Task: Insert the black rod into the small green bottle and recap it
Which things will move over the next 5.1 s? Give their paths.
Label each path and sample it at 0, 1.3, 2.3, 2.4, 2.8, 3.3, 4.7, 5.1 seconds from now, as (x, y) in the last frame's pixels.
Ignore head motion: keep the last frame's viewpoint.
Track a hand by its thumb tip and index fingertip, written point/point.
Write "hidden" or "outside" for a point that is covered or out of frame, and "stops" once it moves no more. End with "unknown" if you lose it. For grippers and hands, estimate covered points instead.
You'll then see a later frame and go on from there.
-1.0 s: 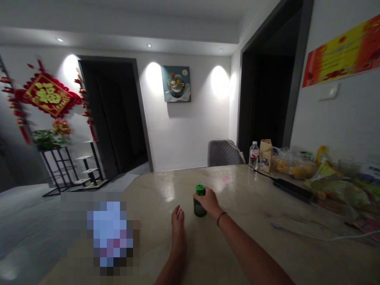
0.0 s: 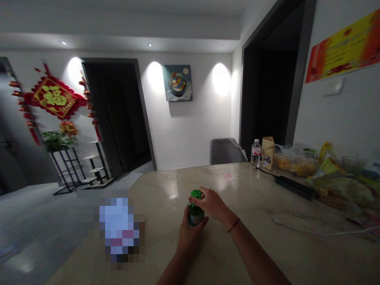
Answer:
small dark green bottle: (196, 213) (202, 216) (198, 214) (199, 214) (203, 217) stops
shiny green bottle cap: (197, 196) (208, 199) (203, 196) (203, 195) (209, 197) stops
left hand: (205, 217)/(192, 203) (209, 221)/(198, 207) stops
right hand: (190, 198)/(196, 200) (202, 195)/(206, 195) (204, 198)/(207, 188) (200, 200)/(205, 188) (201, 204)/(204, 188) (205, 203)/(208, 190) (205, 194)/(207, 187) (205, 194)/(208, 186)

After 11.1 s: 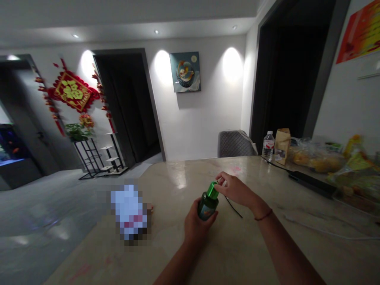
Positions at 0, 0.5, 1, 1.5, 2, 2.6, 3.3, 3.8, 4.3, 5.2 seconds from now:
small dark green bottle: (207, 207) (208, 207) (209, 206) (208, 206) (209, 207) (208, 206) (208, 206) (207, 206) (207, 205) (204, 199)
shiny green bottle cap: (213, 190) (214, 191) (215, 190) (215, 190) (216, 190) (216, 188) (233, 183) (241, 189) (243, 191) (247, 196)
left hand: (215, 213)/(204, 199) (216, 214)/(205, 200) (216, 214)/(205, 200) (216, 213)/(205, 199) (216, 214)/(205, 200) (216, 214)/(205, 200) (215, 213)/(204, 200) (214, 212)/(203, 200) (214, 211)/(203, 199) (208, 207)/(198, 194)
right hand: (215, 186)/(215, 181) (214, 185)/(215, 181) (213, 187)/(213, 176) (213, 188)/(212, 179) (217, 189)/(213, 182) (213, 188)/(212, 182) (231, 185)/(232, 177) (240, 190)/(242, 186) unknown

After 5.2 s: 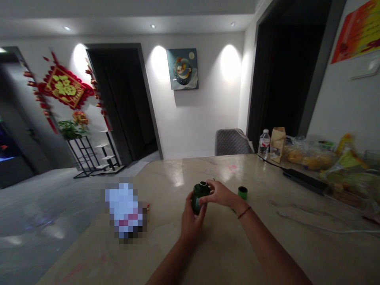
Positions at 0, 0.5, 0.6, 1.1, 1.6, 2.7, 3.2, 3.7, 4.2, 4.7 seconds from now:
small dark green bottle: (200, 197) (203, 201) (203, 203) stops
thin black rod: (232, 210) (232, 210) (232, 210) (232, 210) (232, 210) (223, 199) (215, 195) (212, 186) (216, 186) (219, 181)
left hand: (203, 204)/(194, 192) (194, 199)/(199, 196) (193, 199)/(199, 200) (194, 202)/(198, 199) (195, 203)/(197, 198) (195, 216)/(200, 199) (194, 206)/(197, 197) (190, 197)/(178, 187) (192, 198)/(194, 196) (195, 199)/(197, 197)
right hand: (200, 202)/(199, 188) (202, 208)/(200, 191) (202, 210)/(199, 193) (206, 221)/(200, 205) (199, 223)/(203, 201) (231, 206)/(228, 205) (225, 199)/(229, 205) (234, 188)/(234, 192) (233, 182)/(234, 187) (219, 182)/(218, 182)

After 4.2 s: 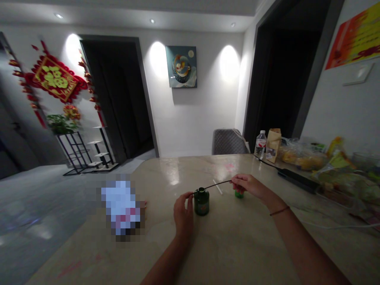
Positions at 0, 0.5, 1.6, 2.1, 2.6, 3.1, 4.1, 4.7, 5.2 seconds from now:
short white stick: (218, 187) hidden hidden hidden (216, 190) (214, 192) (205, 183) (198, 182) (203, 182)
right hand: (232, 180)/(232, 185) (218, 180)/(217, 181) (211, 180)/(208, 185) (216, 190)/(212, 187) (224, 198)/(221, 199) (222, 186)/(218, 187) (216, 177)/(213, 176) (201, 177)/(197, 178) (204, 179)/(199, 180)

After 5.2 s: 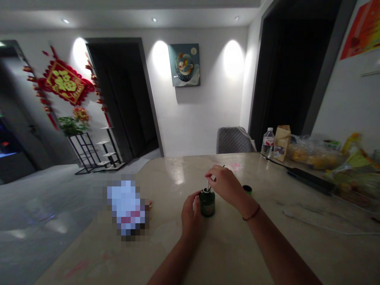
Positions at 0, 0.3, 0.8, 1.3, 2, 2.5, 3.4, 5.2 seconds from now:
small dark green bottle: (207, 203) (207, 203) (207, 203) (207, 203) (207, 203) (207, 203) (207, 203) (212, 192)
thin black rod: (213, 183) (213, 183) (213, 183) (213, 183) (216, 175) (216, 175) (216, 175) (218, 168)
short white stick: (208, 184) (203, 191) (204, 190) (204, 190) hidden hidden hidden hidden
left hand: (197, 198)/(201, 193) (198, 197)/(202, 193) (198, 197)/(201, 193) (198, 197)/(201, 193) (198, 198)/(201, 193) (197, 198)/(196, 190) (191, 197)/(196, 195) (188, 197)/(193, 196)
right hand: (208, 178)/(204, 180) (205, 187)/(202, 189) (207, 187)/(203, 190) (207, 189)/(203, 190) (228, 175)/(223, 171) (206, 209)/(204, 196) (230, 200)/(226, 189) (208, 203)/(212, 191)

